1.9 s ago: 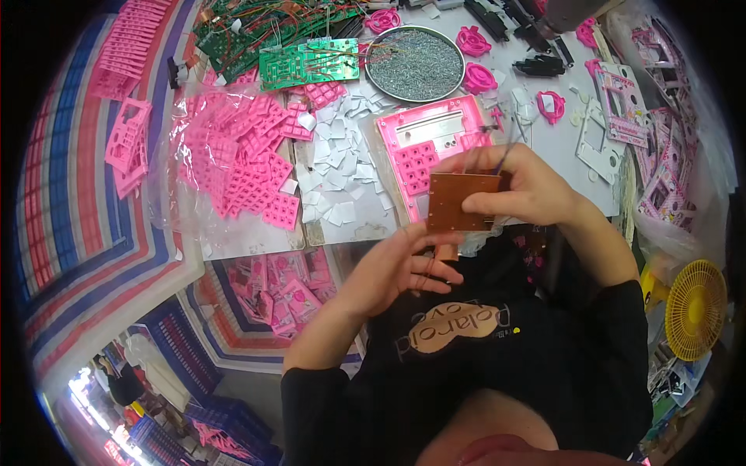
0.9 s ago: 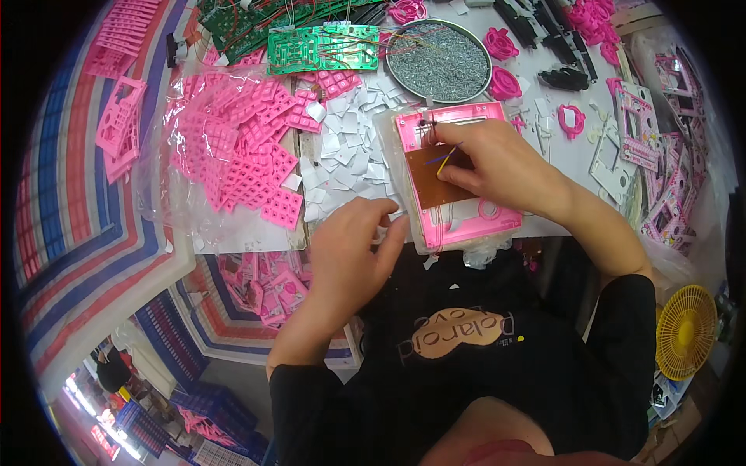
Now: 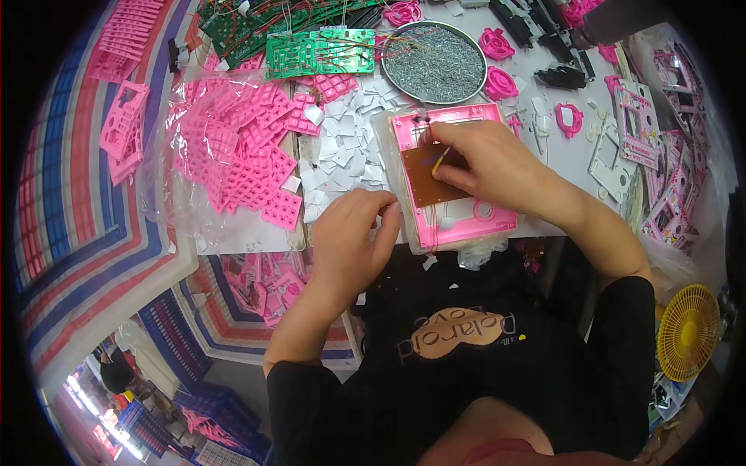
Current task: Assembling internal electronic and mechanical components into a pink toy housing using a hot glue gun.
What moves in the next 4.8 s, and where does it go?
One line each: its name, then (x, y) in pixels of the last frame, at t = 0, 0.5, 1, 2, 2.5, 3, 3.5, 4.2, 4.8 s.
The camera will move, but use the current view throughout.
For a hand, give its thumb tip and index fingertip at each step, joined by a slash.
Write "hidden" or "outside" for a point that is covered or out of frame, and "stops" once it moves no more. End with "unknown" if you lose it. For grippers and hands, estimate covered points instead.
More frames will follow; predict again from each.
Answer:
gray electric screwdriver: (624, 17) (624, 17) (624, 17) (624, 17) (671, 177) (642, 167) (561, 151) (650, 153) (578, 175)
left hand: (395, 211)/(391, 204) (427, 223)/(431, 195) (442, 62)/(435, 53) (442, 191)/(434, 189) (448, 199)/(455, 187) (440, 186)/(436, 182) (441, 197)/(432, 196) (472, 185)/(467, 165) (425, 64)/(407, 63)
right hand: (441, 175)/(432, 143) (459, 209)/(446, 171) (454, 218)/(442, 176) unknown

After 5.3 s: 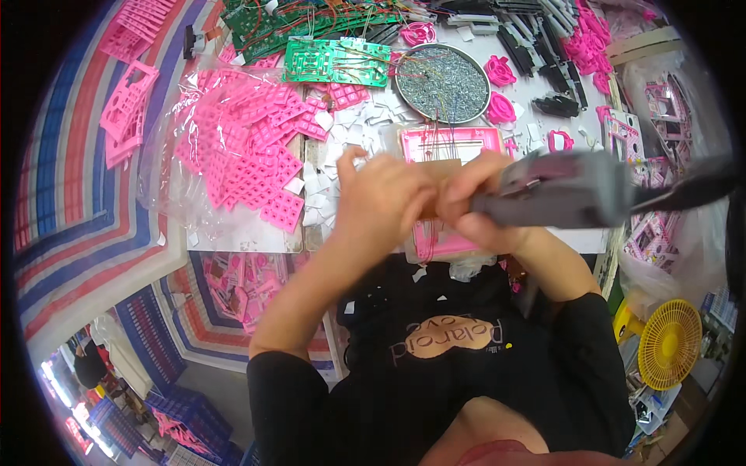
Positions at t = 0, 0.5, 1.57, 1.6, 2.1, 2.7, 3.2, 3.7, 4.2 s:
gray electric screwdriver: (554, 192) (587, 172) (609, 76) stops
left hand: (425, 190)/(422, 184) (439, 231)/(417, 201) (437, 236)/(438, 227) (437, 235)/(437, 227) (430, 222)/(429, 215) (428, 216)/(422, 195) (426, 213)/(427, 195) (424, 222)/(422, 212) (426, 223)/(425, 215)
right hand: (457, 232)/(462, 194) (470, 197)/(469, 151) (468, 172)/(470, 100) (465, 184)/(457, 121) (444, 212)/(422, 187) (446, 210)/(439, 193) (448, 209)/(448, 203) (453, 207)/(450, 198) (452, 211)/(454, 199)

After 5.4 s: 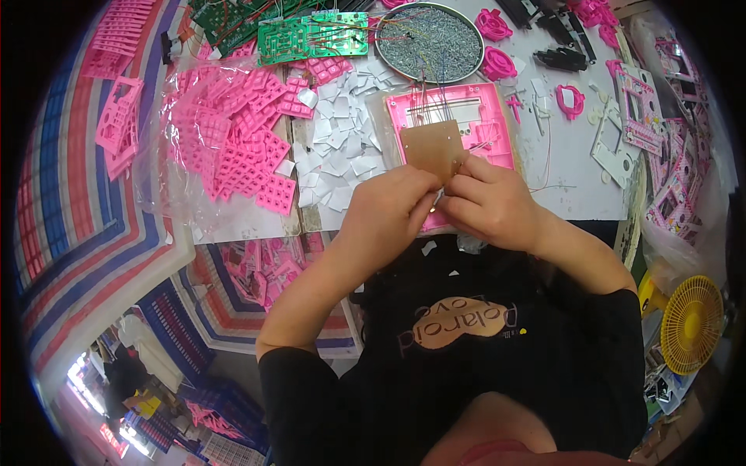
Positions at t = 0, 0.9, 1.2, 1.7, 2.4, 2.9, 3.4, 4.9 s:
left hand: (429, 194)/(433, 182) (391, 167)/(383, 166) (403, 165)/(388, 132) (453, 203)/(445, 127) (460, 226)/(480, 212) (461, 232)/(499, 211) (426, 127)/(414, 107) (444, 108)/(447, 97)
right hand: (453, 214)/(451, 203) (452, 222)/(437, 195) (462, 229)/(443, 207) (492, 196)/(487, 180) (504, 213)/(501, 201) (525, 228)/(498, 203) (441, 106)/(454, 101) (490, 112)/(488, 104)

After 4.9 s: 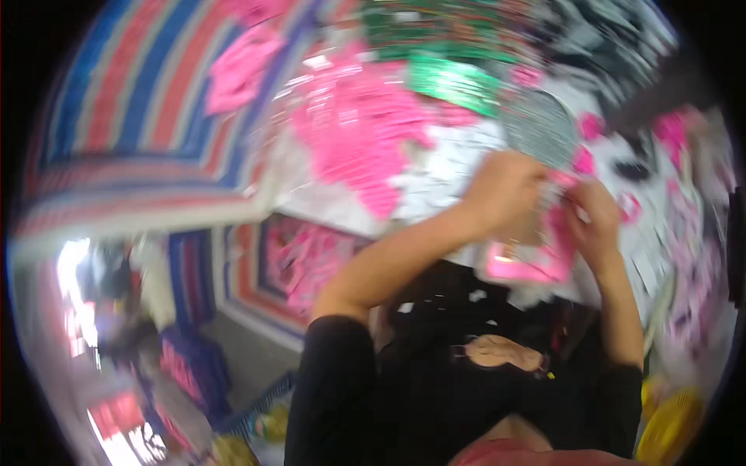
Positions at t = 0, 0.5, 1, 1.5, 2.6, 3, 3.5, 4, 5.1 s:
left hand: (537, 188)/(542, 179) (529, 207)/(529, 202) (543, 216)/(545, 209) (538, 202)/(534, 193) (538, 196)/(533, 191) (539, 170)/(538, 161) (525, 181)/(522, 176) (528, 205)/(528, 203) (515, 195)/(516, 190)
right hand: (568, 203)/(570, 196) (544, 235)/(549, 232) (548, 238)/(555, 233) (550, 232)/(556, 222) (552, 231)/(550, 217) (559, 232)/(554, 218) (548, 204)/(551, 193) (543, 218)/(544, 199) (541, 236)/(548, 198)

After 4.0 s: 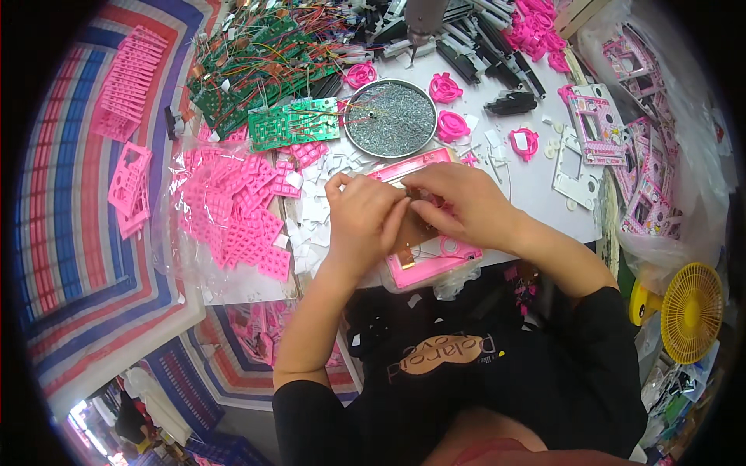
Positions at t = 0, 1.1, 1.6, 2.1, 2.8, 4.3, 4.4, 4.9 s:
gray electric screwdriver: (425, 17) (425, 17) (425, 17) (483, 15) (544, 21) (550, 186) (551, 182) (532, 263)
black and gray plastic mechanism: hidden (414, 209) (412, 213) (410, 221) (416, 217) (413, 225) stops
left hand: (402, 201)/(399, 200) (383, 199)/(381, 194) (390, 210)/(392, 204) (398, 212)/(391, 206) (388, 136)/(377, 133) (412, 244)/(393, 215) stops
right hand: (418, 207)/(412, 188) (428, 223)/(413, 186) (424, 227)/(410, 199) (431, 233)/(421, 213) (587, 13)/outside (418, 225)/(418, 175) (412, 229)/(412, 182) (402, 252)/(406, 233)

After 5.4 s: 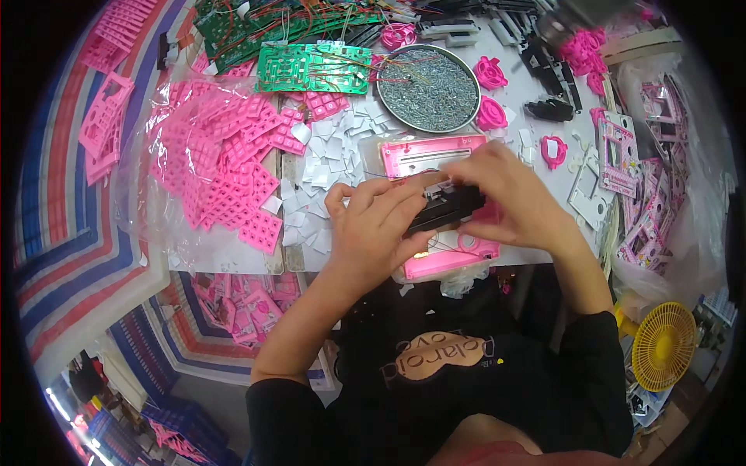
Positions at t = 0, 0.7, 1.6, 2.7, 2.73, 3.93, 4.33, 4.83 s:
gray electric screwdriver: (583, 15) (583, 15) (583, 15) hidden hidden hidden hidden outside
black and gray plastic mechanism: (444, 206) (445, 208) (445, 208) (446, 212) (447, 211) (432, 207) (443, 211) (493, 219)
left hand: (424, 238)/(419, 200) (423, 233)/(424, 199) (425, 198)/(426, 184) (424, 195)/(419, 192) (424, 194)/(418, 192) (405, 230)/(401, 193) (418, 243)/(416, 208) (592, 28)/outside
right hand: (468, 221)/(445, 159) (465, 222)/(453, 186) (466, 226)/(455, 185) (466, 224)/(452, 187) (467, 224)/(452, 187) (465, 227)/(453, 188) (639, 83)/(669, 71) (456, 31)/outside

